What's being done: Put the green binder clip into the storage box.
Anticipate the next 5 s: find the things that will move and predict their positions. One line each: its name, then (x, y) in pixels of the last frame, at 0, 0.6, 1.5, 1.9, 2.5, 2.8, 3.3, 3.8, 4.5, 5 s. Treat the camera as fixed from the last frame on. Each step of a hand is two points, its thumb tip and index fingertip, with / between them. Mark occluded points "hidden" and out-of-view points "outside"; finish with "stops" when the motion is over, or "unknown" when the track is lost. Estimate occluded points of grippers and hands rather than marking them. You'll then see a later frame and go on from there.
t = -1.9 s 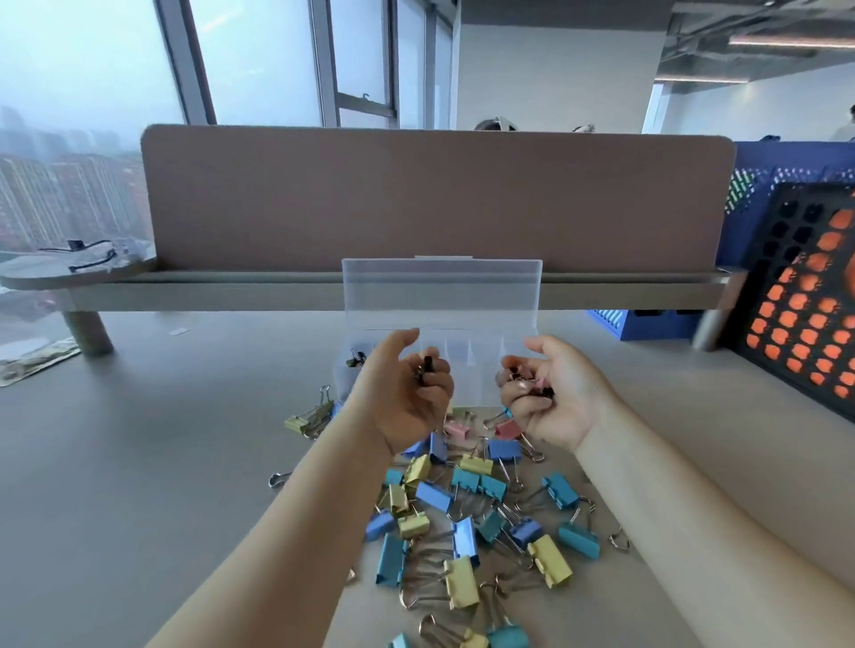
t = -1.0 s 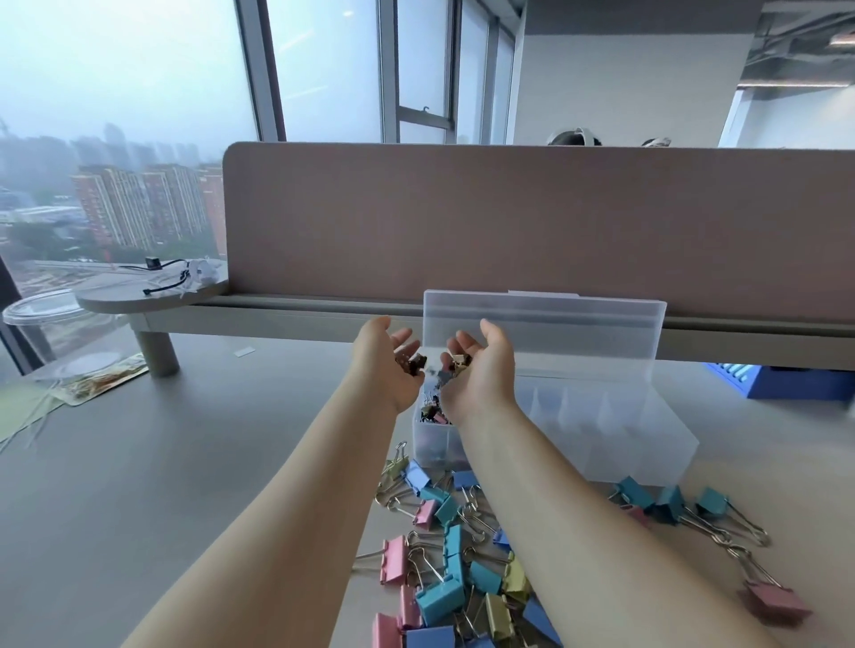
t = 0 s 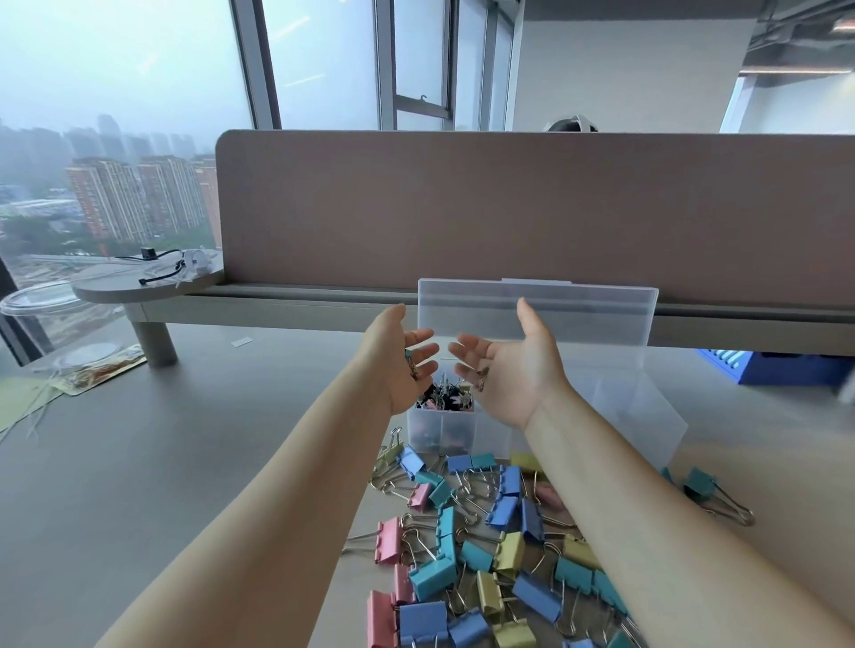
bunch of yellow, pink and green binder clips: hidden hidden hidden hidden hidden hidden hidden (370, 468) (359, 464) (337, 447)
bunch of teal-green binder clips: hidden hidden hidden hidden hidden hidden hidden (440, 494) (432, 492) (456, 467)
left hand: (407, 312)/(440, 336) (425, 328)/(439, 334) (442, 390)/(438, 379) (415, 372)/(428, 355) (405, 367)/(418, 361) (410, 374)/(426, 370) (431, 378)/(439, 386) (379, 408)/(388, 397) (367, 464)/(360, 444) (344, 432)/(341, 437)
right hand: (512, 301)/(455, 340) (461, 373)/(444, 377) (485, 382)/(447, 391) (474, 382)/(427, 396) (422, 376)/(421, 397) (456, 372)/(427, 371) (501, 369)/(448, 382) (504, 418)/(482, 419) (426, 498)/(433, 465) (449, 466)/(448, 457)

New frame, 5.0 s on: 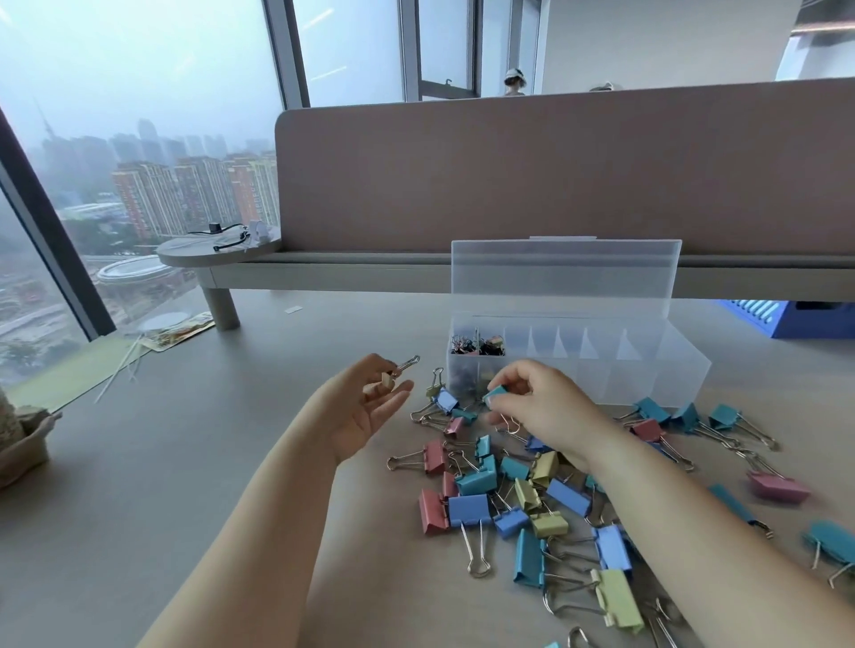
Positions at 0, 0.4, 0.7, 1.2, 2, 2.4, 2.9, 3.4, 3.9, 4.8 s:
bunch of yellow, pink and green binder clips: (391, 378) (411, 392) (425, 402) (449, 420) (391, 373) (398, 365) (405, 356) (436, 371) (453, 397) (485, 443)
bunch of teal-green binder clips: (496, 395) (478, 407) (466, 414) (479, 413) (491, 421) (490, 385) (554, 370) (563, 390) (513, 471) (504, 446)
left hand: (396, 368)/(394, 372) (429, 367)/(426, 385) (456, 422)/(445, 405) (465, 420)/(473, 413) (397, 355)/(420, 363) (441, 364)/(422, 359) (404, 348)/(407, 354) (451, 349)/(470, 355) (490, 428)/(463, 431) (499, 468)/(493, 449)
right hand: (489, 395)/(487, 389) (486, 394)/(486, 390) (465, 421)/(454, 398) (486, 416)/(462, 396) (483, 420)/(484, 404) (486, 375)/(483, 375) (547, 361)/(536, 360) (537, 375)/(528, 366) (501, 471)/(513, 460) (504, 457)/(520, 452)

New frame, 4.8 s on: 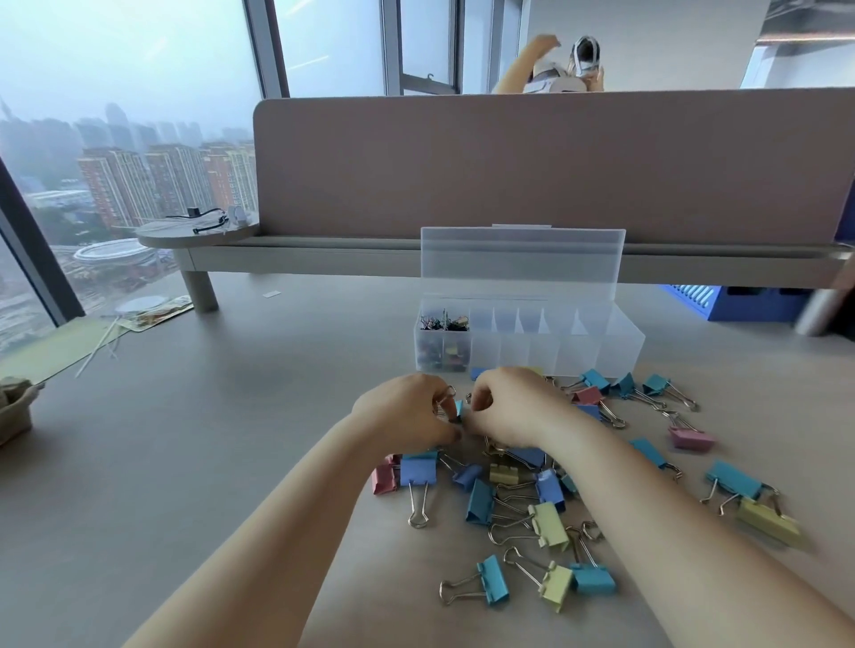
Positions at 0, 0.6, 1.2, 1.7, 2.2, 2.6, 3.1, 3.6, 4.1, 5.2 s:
bunch of yellow, pink and green binder clips: (445, 405) (434, 389) (421, 369) (405, 357) (401, 364) (395, 400) (408, 417) (422, 371) (460, 292) (486, 294)
bunch of teal-green binder clips: (462, 408) (511, 387) (536, 395) (466, 404) (534, 365) (526, 410) (481, 433) (524, 374) (525, 289) (499, 302)
left hand: (457, 427)/(453, 411) (449, 429)/(431, 419) (441, 333)/(438, 358) (415, 332)/(438, 344) (428, 344)/(411, 362) (413, 423)/(422, 411) (419, 432)/(423, 412) (441, 363)/(447, 369) (479, 283)/(479, 285) (485, 281)/(491, 281)
right hand: (462, 417)/(477, 414) (506, 374)/(481, 383) (483, 368)/(495, 363) (454, 413)/(456, 396) (514, 344)/(496, 349) (466, 382)/(490, 385) (448, 476)/(488, 449) (492, 357)/(500, 370) (507, 265)/(504, 273) (493, 271)/(491, 280)

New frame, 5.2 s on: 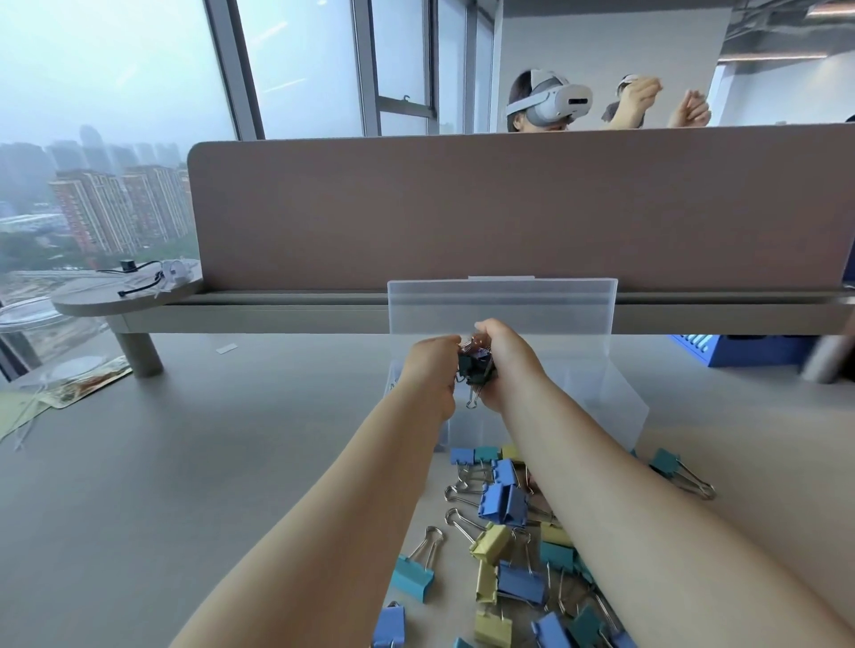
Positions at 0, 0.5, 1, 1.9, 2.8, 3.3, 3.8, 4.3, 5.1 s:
bunch of yellow, pink and green binder clips: (464, 363) (461, 368) (461, 393) (462, 403) stops
bunch of teal-green binder clips: (480, 366) (477, 372) (480, 369) (474, 374) (463, 397) (467, 398) (465, 392) (466, 399) (459, 396)
left hand: (462, 343)/(469, 342) (454, 330)/(468, 353) (448, 322)/(457, 353) (428, 377)/(458, 350) (438, 385)/(464, 383) (440, 388)/(465, 376) (441, 394)/(468, 370) (445, 385)/(468, 387) (411, 388)/(440, 394)
right hand: (471, 330)/(469, 342) (475, 327)/(468, 341) (478, 346)/(467, 338) (475, 352)/(468, 356) (472, 389)/(454, 395) (476, 394)/(467, 393) (479, 384)/(470, 389) (471, 398)/(467, 400) (482, 381)/(469, 381)

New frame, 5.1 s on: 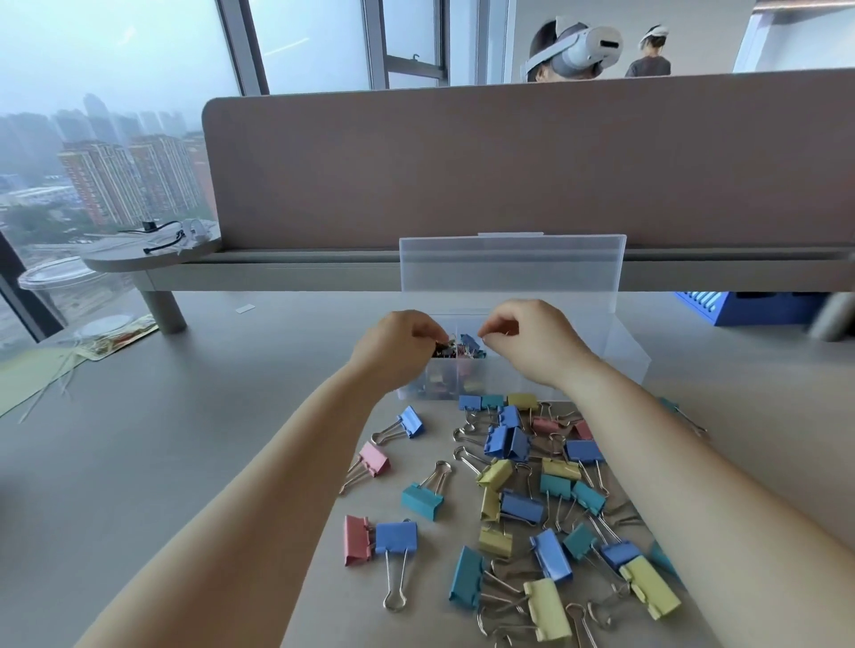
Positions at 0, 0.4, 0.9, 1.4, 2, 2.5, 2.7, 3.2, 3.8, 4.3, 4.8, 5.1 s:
bunch of blue, yellow and green binder clips: (470, 402) (470, 402) (469, 404) (468, 406) (452, 387) (420, 460) hidden hidden hidden (414, 513) (331, 504) (280, 505)
bunch of green and yellow binder clips: (493, 401) (493, 401) (493, 401) (492, 407) (523, 407) (529, 497) (509, 506) (550, 494) (596, 468) (531, 582) (534, 568) (583, 523)
left hand: (422, 339)/(450, 344) (402, 430)/(416, 426) (464, 409)/(482, 375) (468, 417)/(463, 385) (446, 390)/(458, 384) (416, 450)/(440, 443) (465, 480)/(457, 491) (520, 543)/(449, 512) (485, 532)/(434, 524) (420, 481)/(433, 544) (342, 501)/(367, 489) (294, 459)/(326, 481)
right hand: (490, 332)/(477, 333) (481, 421)/(467, 398) (502, 395)/(490, 384) (491, 416)/(486, 388) (522, 402)/(506, 394) (475, 535)/(489, 510) (466, 536)/(479, 508) (530, 461)/(533, 469) (601, 453)/(574, 462) (467, 643)/(481, 616) (451, 606)/(487, 613) (576, 501)/(541, 510)

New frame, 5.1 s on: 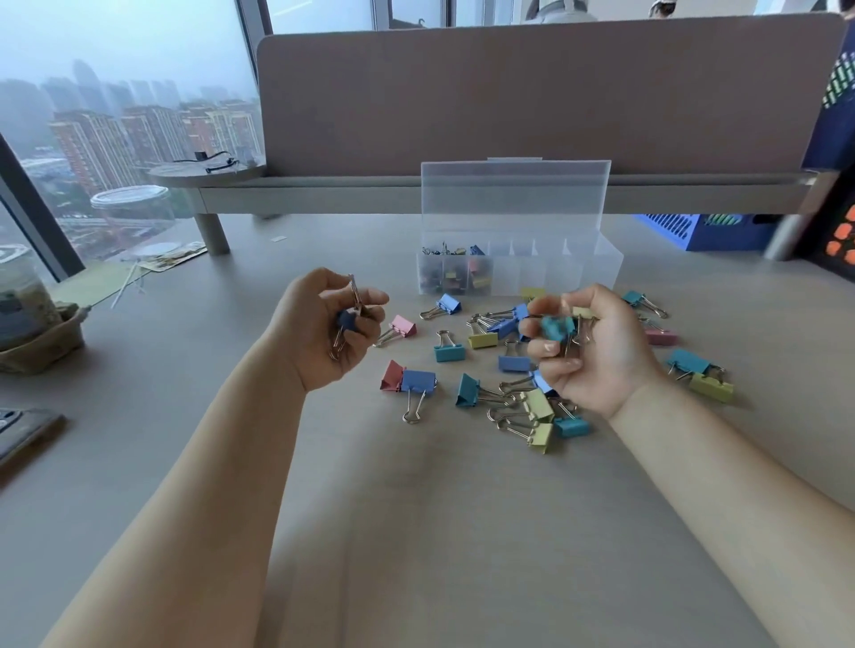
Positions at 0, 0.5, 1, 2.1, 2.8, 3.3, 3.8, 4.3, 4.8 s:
bunch of blue, yellow and green binder clips: (347, 321) (502, 364) (529, 415) (492, 330) (519, 306) (525, 319) (530, 330) (502, 291) (495, 226)
bunch of green and yellow binder clips: (561, 327) (590, 342) (601, 395) (609, 294) (589, 316) (577, 330) (585, 313) (588, 286) (529, 220)
left hand: (356, 291)/(381, 301) (546, 386)/(518, 379) (556, 444)/(556, 403) (526, 286)/(524, 307) (547, 312)/(533, 317) (559, 334)/(520, 330) (534, 330)/(507, 329) (500, 274)/(518, 278) (493, 190)/(501, 202)
right hand: (556, 303)/(532, 313) (536, 334)/(565, 379) (550, 427)/(589, 414) (572, 303)/(577, 323) (553, 307)/(589, 328) (550, 372)/(582, 356) (548, 327)/(573, 332) (584, 250)/(558, 271) (523, 195)/(523, 204)

